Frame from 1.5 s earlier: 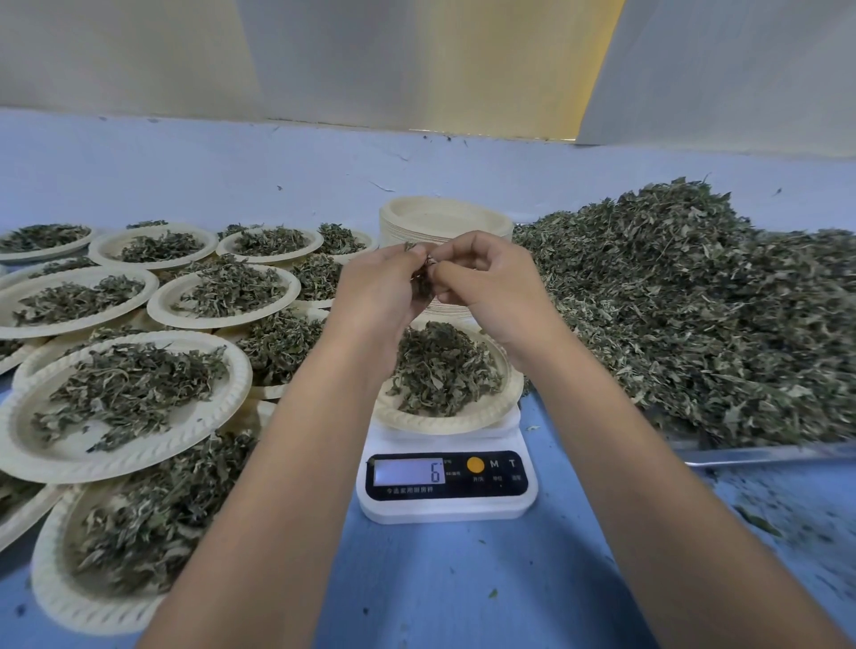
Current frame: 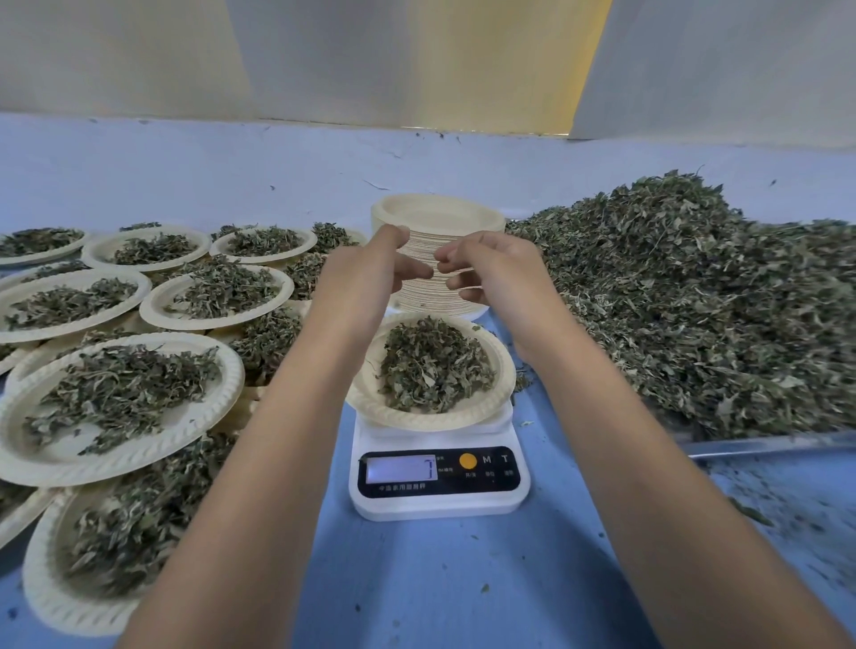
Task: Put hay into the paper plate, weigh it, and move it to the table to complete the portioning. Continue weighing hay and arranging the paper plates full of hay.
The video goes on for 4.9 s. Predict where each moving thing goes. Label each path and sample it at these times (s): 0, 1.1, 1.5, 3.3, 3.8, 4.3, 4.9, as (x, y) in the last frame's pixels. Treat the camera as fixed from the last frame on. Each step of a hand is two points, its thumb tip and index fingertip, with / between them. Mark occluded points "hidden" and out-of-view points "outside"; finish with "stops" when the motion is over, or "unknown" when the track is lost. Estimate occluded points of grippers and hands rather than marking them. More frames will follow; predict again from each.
paper plate of hay: (431, 372) (431, 372) (431, 372) hidden hidden outside outside
left hand: (401, 231)/(436, 269) (304, 295)/(310, 288) (326, 304)/(334, 308) outside outside/(3, 172) (107, 198)/(118, 154) (319, 234)/(339, 205)
right hand: (456, 256)/(436, 257) (509, 293)/(489, 280) (501, 297)/(483, 284) unknown

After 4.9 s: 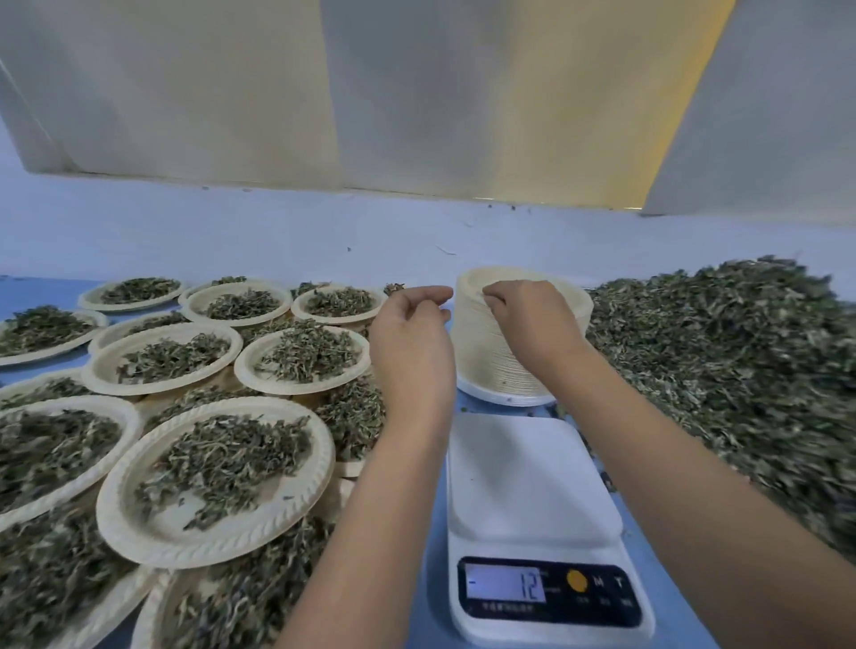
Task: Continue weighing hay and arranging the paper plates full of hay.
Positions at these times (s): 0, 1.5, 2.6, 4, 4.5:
paper plate: (524, 289) (488, 322) (524, 461) (538, 468) (538, 468)
left hand: (425, 318)/(452, 294) (430, 333)/(430, 339) (446, 423)/(443, 437) (591, 360)/(631, 364) (540, 342)/(569, 341)
right hand: (496, 293)/(494, 305) (485, 351)/(474, 324) (589, 418)/(623, 440) (651, 421)/(651, 417) (692, 355)/(687, 349)

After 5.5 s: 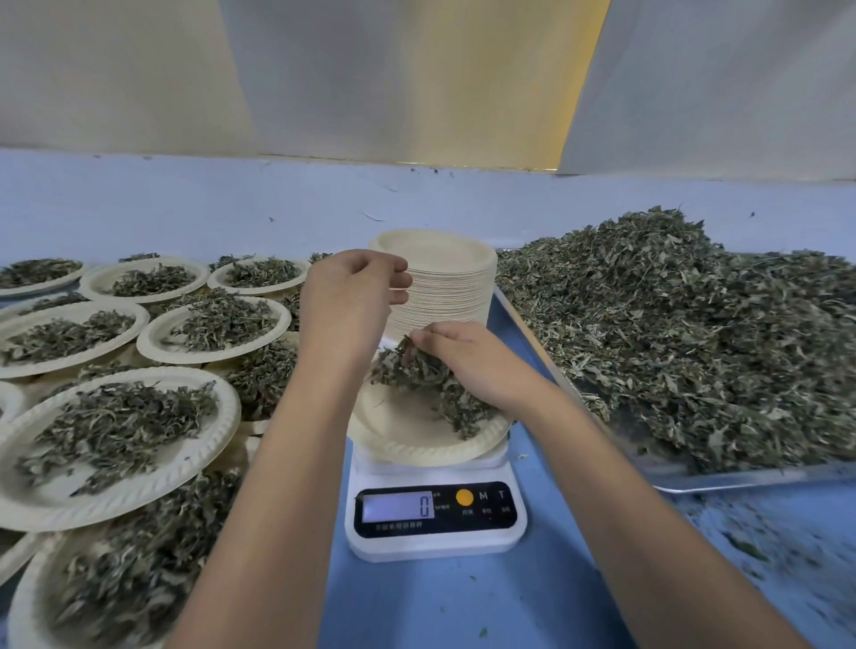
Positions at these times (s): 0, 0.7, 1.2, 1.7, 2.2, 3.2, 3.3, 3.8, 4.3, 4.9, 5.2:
small bunch of hay: hidden hidden hidden hidden hidden hidden hidden hidden (555, 351) (590, 329) (586, 312)
left hand: (379, 265)/(409, 263) (376, 264)/(408, 264) (383, 266)/(412, 267) (383, 269)/(412, 270) (397, 273)/(426, 276) (436, 287)/(467, 292) (436, 287)/(467, 291) (435, 290)/(463, 292) (433, 292)/(463, 298) (435, 297)/(466, 303) (424, 296)/(454, 298)
right hand: (410, 327)/(414, 363) (444, 288)/(424, 293) (426, 296)/(418, 306) (427, 288)/(411, 296) (429, 304)/(401, 289) (546, 353)/(546, 320) (537, 361)/(534, 326) (542, 342)/(536, 325) (576, 350)/(552, 345) (588, 319)/(593, 305) (587, 299)/(593, 283)

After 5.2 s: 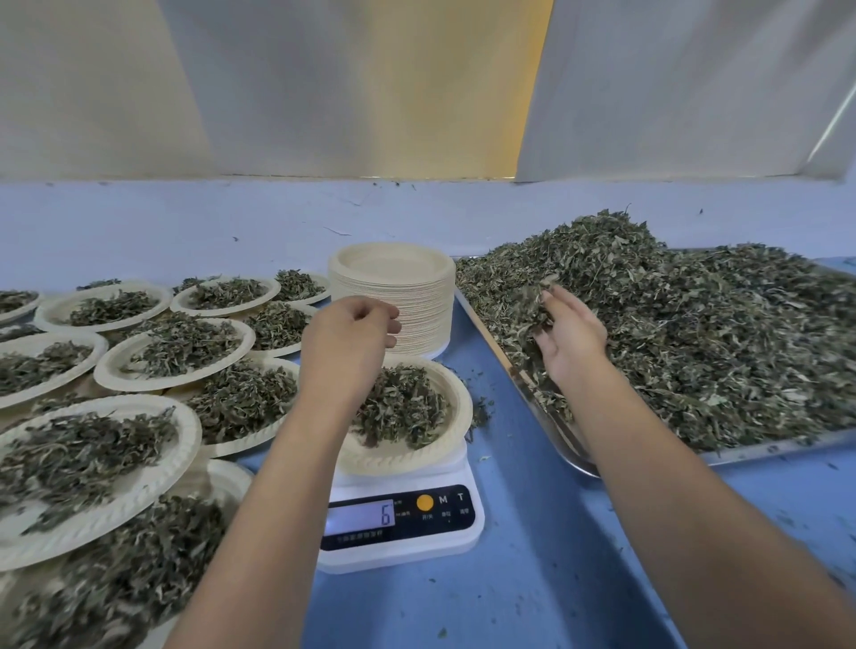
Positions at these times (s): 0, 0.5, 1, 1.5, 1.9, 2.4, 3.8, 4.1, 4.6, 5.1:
small bunch of hay: (540, 314) (387, 310) (380, 345) (387, 306) (372, 291) (366, 312) (328, 304) (327, 305) stops
left hand: (377, 310)/(406, 310) (294, 288)/(310, 284) (302, 303)/(323, 295) (301, 302)/(324, 294) (347, 285)/(368, 290) (356, 298)/(364, 289) (341, 295)/(339, 282) (340, 297)/(336, 282) (335, 297)/(332, 285) (333, 298)/(331, 285)
right hand: (540, 302)/(545, 286) (384, 291)/(379, 272) (367, 337)/(351, 329) (379, 290)/(368, 282) (376, 282)/(365, 267) (359, 301)/(346, 285) (388, 286)/(377, 288) (382, 317)/(364, 296) (367, 299)/(361, 300) (385, 300)/(375, 283)

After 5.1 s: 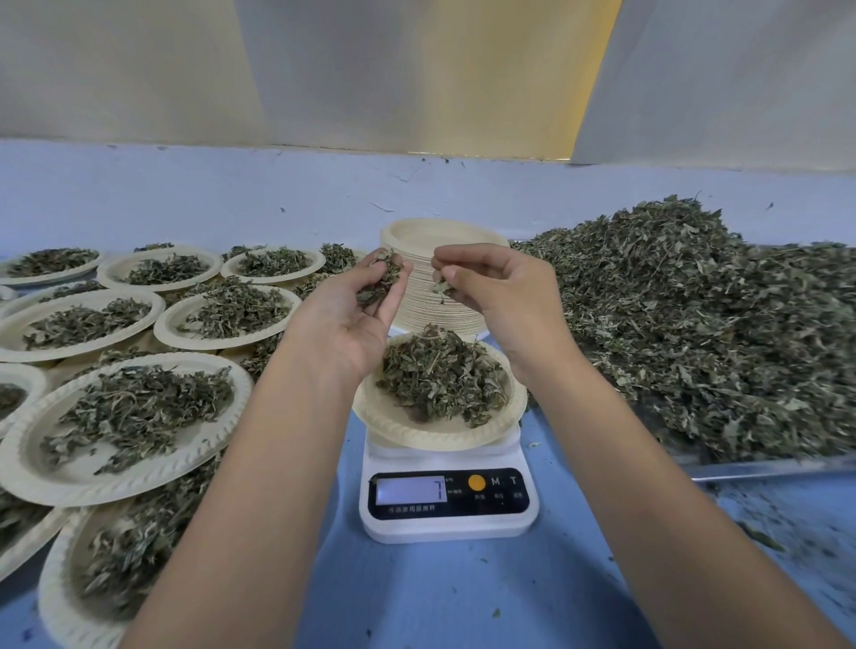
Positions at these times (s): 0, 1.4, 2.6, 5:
left hand: (394, 269)/(394, 255) (628, 296)/(637, 322) (348, 333)/(356, 330) unknown
right hand: (448, 273)/(438, 255) (634, 346)/(638, 309) (508, 324)/(492, 306) (169, 229)/(150, 227)

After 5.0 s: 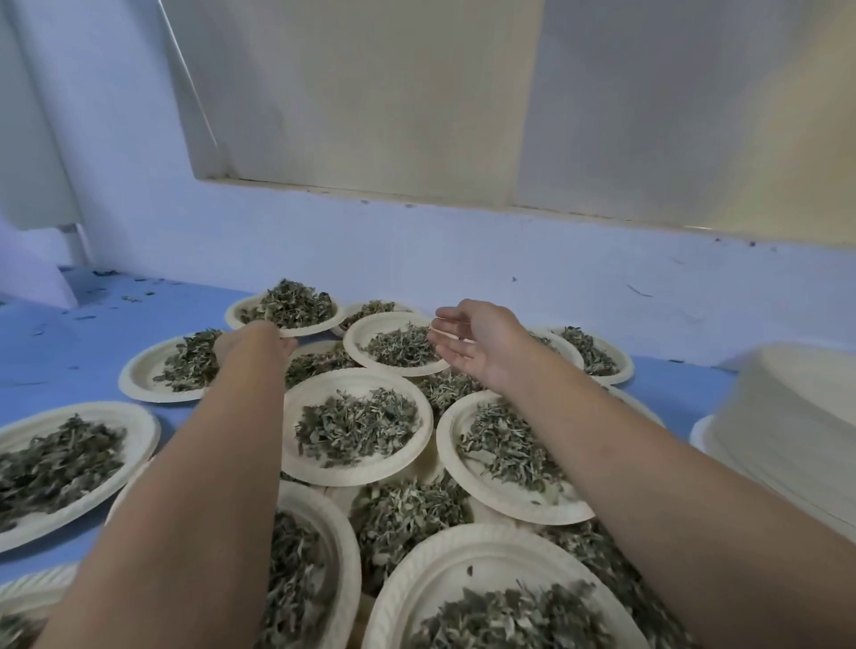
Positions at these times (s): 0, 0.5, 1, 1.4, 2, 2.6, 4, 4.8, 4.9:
empty paper plate: (819, 381) (819, 381) (819, 381) (819, 381) (819, 381) outside outside outside outside
right hand: (452, 317)/(437, 314) (461, 319)/(444, 314) (475, 327)/(455, 318) (601, 357)/(584, 347) outside outside outside outside outside

